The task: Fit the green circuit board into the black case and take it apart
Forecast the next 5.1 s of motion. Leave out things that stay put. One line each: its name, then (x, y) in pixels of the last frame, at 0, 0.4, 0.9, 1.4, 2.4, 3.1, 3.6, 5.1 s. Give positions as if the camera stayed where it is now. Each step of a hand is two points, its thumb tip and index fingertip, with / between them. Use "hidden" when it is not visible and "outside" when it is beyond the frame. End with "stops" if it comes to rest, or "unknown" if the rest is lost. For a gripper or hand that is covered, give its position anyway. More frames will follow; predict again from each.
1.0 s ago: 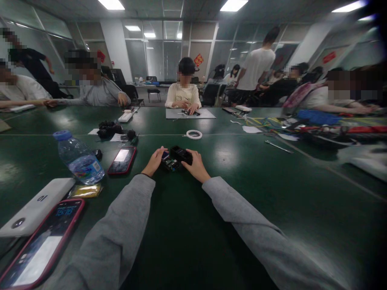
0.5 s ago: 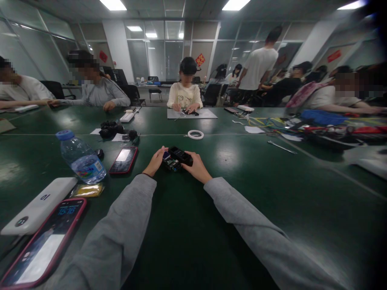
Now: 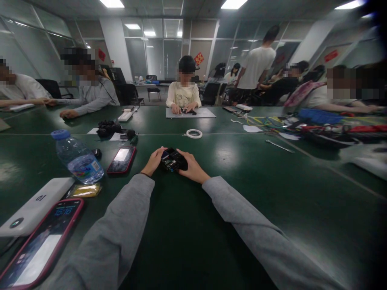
left hand: (163, 147)/(167, 149) (163, 147)/(168, 150) (162, 146)/(168, 149) (161, 146)/(168, 149) (161, 146)/(168, 149) (154, 145)/(143, 139) (161, 147)/(167, 150) (159, 146)/(166, 149)
right hand: (177, 170)/(177, 151) (173, 173)/(175, 152) (181, 160)/(180, 151) stops

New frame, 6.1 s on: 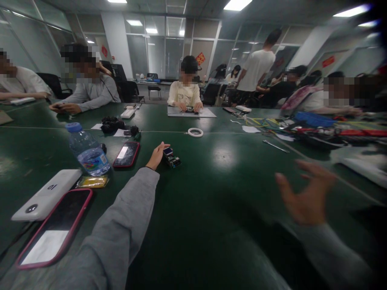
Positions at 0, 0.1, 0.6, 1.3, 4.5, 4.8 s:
green circuit board with small screen: (171, 157) (171, 158) (172, 154) (179, 151) hidden (257, 156)
left hand: (164, 142)/(170, 146) (163, 142)/(170, 146) (165, 143)/(171, 146) (174, 149)/(174, 147) (170, 147)/(173, 150) (170, 146)/(173, 150)
right hand: (254, 175)/(268, 158) (215, 174)/(220, 159) (178, 157)/(176, 149) (185, 152)/(180, 149) unknown

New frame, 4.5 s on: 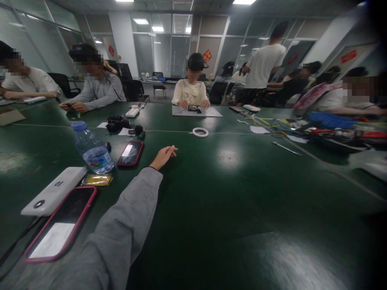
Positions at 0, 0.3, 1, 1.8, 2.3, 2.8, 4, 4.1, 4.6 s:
black plastic case: hidden (265, 162) (182, 158) (185, 155) (186, 153) (185, 152) (183, 153) (183, 153) (183, 156)
green circuit board with small screen: hidden (266, 159) (181, 155) (184, 153) (185, 152) (185, 154) (184, 158) stops
left hand: (174, 146)/(177, 150) (174, 146)/(177, 149) (174, 146)/(177, 147) (178, 149)/(178, 148) (179, 150)/(179, 149) (179, 150)/(178, 148) (180, 158)/(179, 146) (180, 158)/(178, 146) (178, 151)/(177, 145)

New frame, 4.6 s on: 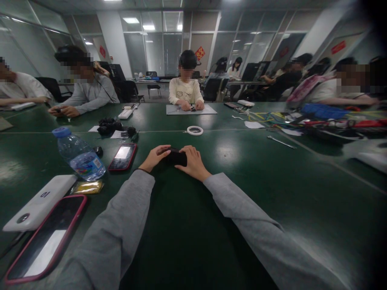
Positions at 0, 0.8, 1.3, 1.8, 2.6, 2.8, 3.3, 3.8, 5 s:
black plastic case: (176, 157) (186, 144) (191, 147) (190, 149) stops
left hand: (170, 152)/(170, 146) (164, 147)/(166, 143) (168, 154)/(169, 146) stops
right hand: (180, 164)/(181, 153) (188, 151)/(193, 140) (192, 153)/(195, 144) (191, 151)/(193, 144) (190, 151)/(191, 146) (191, 149)/(190, 147) (190, 150)/(194, 144) (195, 149)/(192, 147) (186, 153)/(192, 144)

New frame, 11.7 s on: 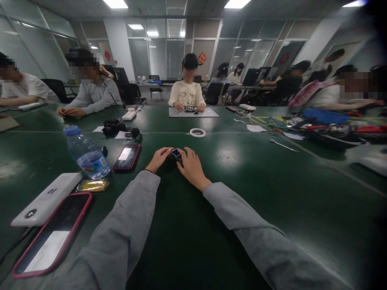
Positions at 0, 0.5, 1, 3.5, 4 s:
right hand: (178, 163)/(178, 151) (187, 152)/(181, 153) (182, 150)/(174, 157) unknown

